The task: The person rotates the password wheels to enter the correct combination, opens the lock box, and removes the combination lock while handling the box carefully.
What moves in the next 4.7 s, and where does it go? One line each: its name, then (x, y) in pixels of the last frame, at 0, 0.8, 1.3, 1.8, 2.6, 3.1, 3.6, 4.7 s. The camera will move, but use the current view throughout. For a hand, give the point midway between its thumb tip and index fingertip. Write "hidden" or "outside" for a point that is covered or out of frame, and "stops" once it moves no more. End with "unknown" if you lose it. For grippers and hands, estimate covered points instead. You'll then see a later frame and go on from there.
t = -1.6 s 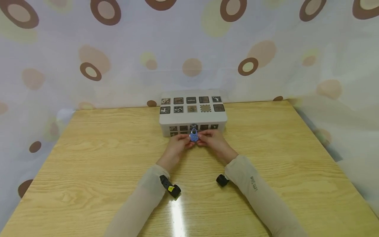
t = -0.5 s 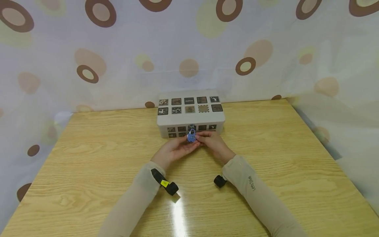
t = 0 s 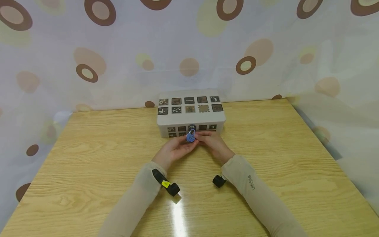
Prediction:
blue combination padlock: (191, 137) (190, 137) (189, 136) (188, 135) (188, 135) (191, 135) (193, 136) (200, 138)
left hand: (194, 135) (194, 134) (193, 133) (192, 133) (192, 131) (194, 132) (198, 132) (202, 135)
right hand: (199, 134) (199, 134) (198, 135) (197, 135) (197, 135) (199, 136) (201, 136) (209, 136)

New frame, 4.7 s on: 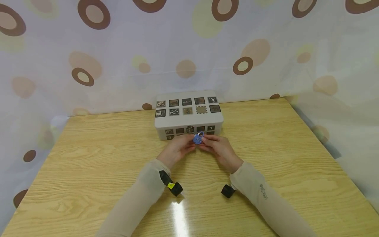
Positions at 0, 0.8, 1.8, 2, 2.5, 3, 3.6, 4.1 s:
blue combination padlock: (198, 139) (211, 141) (225, 142) (226, 142) (231, 143) stops
left hand: (200, 137) (211, 138) (226, 140) (228, 141) (231, 142) stops
right hand: (207, 137) (219, 138) (232, 138) (233, 138) (236, 139) stops

